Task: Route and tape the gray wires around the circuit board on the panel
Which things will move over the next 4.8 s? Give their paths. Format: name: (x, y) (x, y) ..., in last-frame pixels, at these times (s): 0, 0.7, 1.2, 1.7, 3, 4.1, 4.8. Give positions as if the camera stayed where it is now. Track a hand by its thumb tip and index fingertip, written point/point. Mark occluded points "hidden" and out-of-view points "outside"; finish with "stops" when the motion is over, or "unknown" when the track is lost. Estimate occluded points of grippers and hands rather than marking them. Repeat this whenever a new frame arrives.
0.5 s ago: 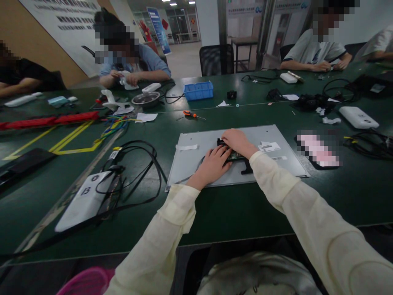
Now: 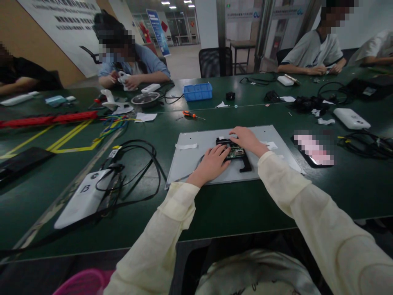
small white tape piece: (233, 136) (248, 139) (258, 141) hidden hidden hidden hidden
left hand: (230, 161)/(231, 149) (230, 162)/(232, 149) (229, 161)/(230, 146) (229, 158)/(223, 141) (228, 158)/(222, 141) (225, 159)/(219, 145) (225, 159)/(219, 146)
right hand: (230, 137)/(229, 135) (245, 130)/(244, 132) (256, 143)/(252, 135) (245, 152)/(239, 143) (248, 153)/(248, 144) (239, 154)/(233, 152) (238, 154)/(233, 152)

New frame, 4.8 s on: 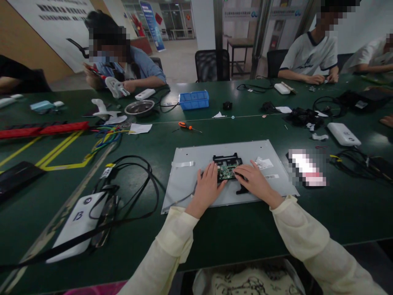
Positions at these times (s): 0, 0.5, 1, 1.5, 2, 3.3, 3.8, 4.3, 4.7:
right hand: (237, 176)/(232, 173) (257, 163)/(256, 157) (256, 165)/(251, 159) (260, 166)/(257, 161) (260, 165)/(257, 161) (259, 164)/(258, 163) (261, 161)/(258, 159) (255, 168)/(254, 164) (257, 166)/(255, 165)

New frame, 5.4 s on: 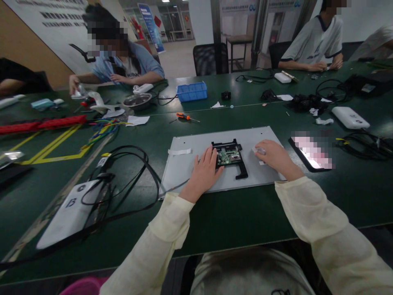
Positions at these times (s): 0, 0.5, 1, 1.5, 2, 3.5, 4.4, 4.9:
small white tape piece: (258, 151) (256, 152) (243, 142) (218, 143) stops
small white tape piece: hidden hidden hidden hidden hidden (258, 152) (260, 151) (245, 154)
gray wires: (181, 184) (194, 169) stops
left hand: (222, 167)/(218, 151) (224, 169)/(227, 157) stops
right hand: (256, 152)/(255, 149) (258, 149)/(256, 151) (240, 141)/(239, 141) (221, 142)/(219, 143) (221, 143)/(217, 143) (243, 139)/(239, 139) (263, 150)/(261, 149) (247, 153)/(247, 153)

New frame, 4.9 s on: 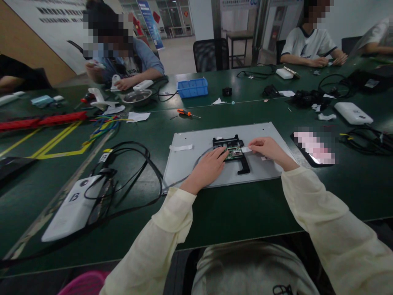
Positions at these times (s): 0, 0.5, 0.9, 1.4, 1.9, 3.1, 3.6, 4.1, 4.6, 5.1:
long white tape strip: (182, 147) (182, 147) (182, 147) (182, 147) (186, 148) (202, 160) (199, 163) (198, 163) (204, 166) (204, 167)
left hand: (225, 163)/(230, 153) (223, 162)/(230, 153) (223, 162)/(231, 153) (223, 162)/(231, 152) (181, 146)/(181, 139) (196, 149)/(196, 148) (191, 153)/(195, 151) (189, 154)/(192, 151) (205, 163)/(203, 164) (204, 166)/(198, 166)
right hand: (249, 148)/(249, 148) (247, 152)/(248, 151) (245, 153)/(243, 154) (250, 140)/(247, 148) (249, 142)/(247, 150) (246, 146)/(244, 149) (221, 168)/(213, 158) (209, 189)/(203, 174) (208, 188)/(204, 173) (211, 193)/(207, 176)

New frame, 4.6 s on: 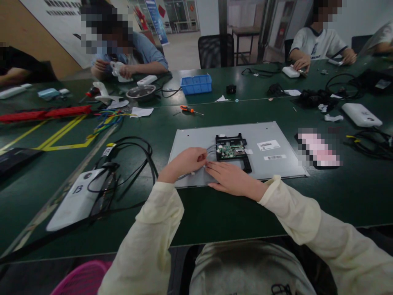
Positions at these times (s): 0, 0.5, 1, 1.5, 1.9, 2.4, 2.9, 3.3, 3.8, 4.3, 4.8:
small white tape piece: (249, 152) (249, 152) (249, 152) (249, 152) (249, 152) (250, 151) (250, 150) (251, 149) (251, 152) (265, 143) (262, 145)
left hand: (206, 160)/(205, 162) (205, 163)/(199, 163) (203, 163)/(195, 160) (204, 157)/(194, 156) (217, 154)/(217, 145) (223, 161)/(226, 148) (222, 158)/(223, 143) (212, 148)/(213, 138) (220, 154)/(222, 145) (202, 148)/(196, 142) (192, 150)/(196, 151)
right hand: (209, 186)/(205, 170) (211, 191)/(208, 174) (211, 191)/(209, 177) (212, 182)/(210, 176) (220, 168)/(217, 165) (233, 157)/(232, 149) (242, 145)/(240, 140) (253, 150)/(251, 146) (252, 151)/(251, 151) (270, 139)/(269, 138) (266, 140)/(263, 139)

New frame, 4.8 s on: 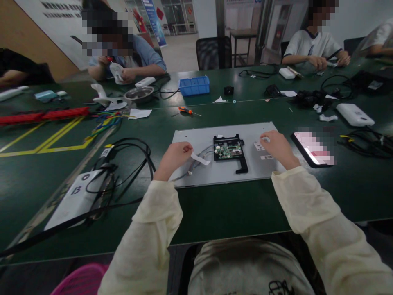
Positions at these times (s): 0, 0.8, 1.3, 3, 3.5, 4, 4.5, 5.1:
long white tape strip: (200, 159) (197, 152) hidden hidden hidden hidden hidden (191, 143)
small white tape piece: (219, 137) (219, 137) (217, 132) (218, 127) stops
left hand: (190, 151)/(193, 151) (194, 143)/(192, 140) (218, 135)/(217, 131) unknown
right hand: (262, 140)/(260, 139) (242, 148)/(236, 142) (233, 158)/(226, 154) (232, 158)/(226, 153) (232, 158)/(225, 154) (232, 159)/(225, 155) (256, 142)/(253, 137) (261, 142)/(257, 139)

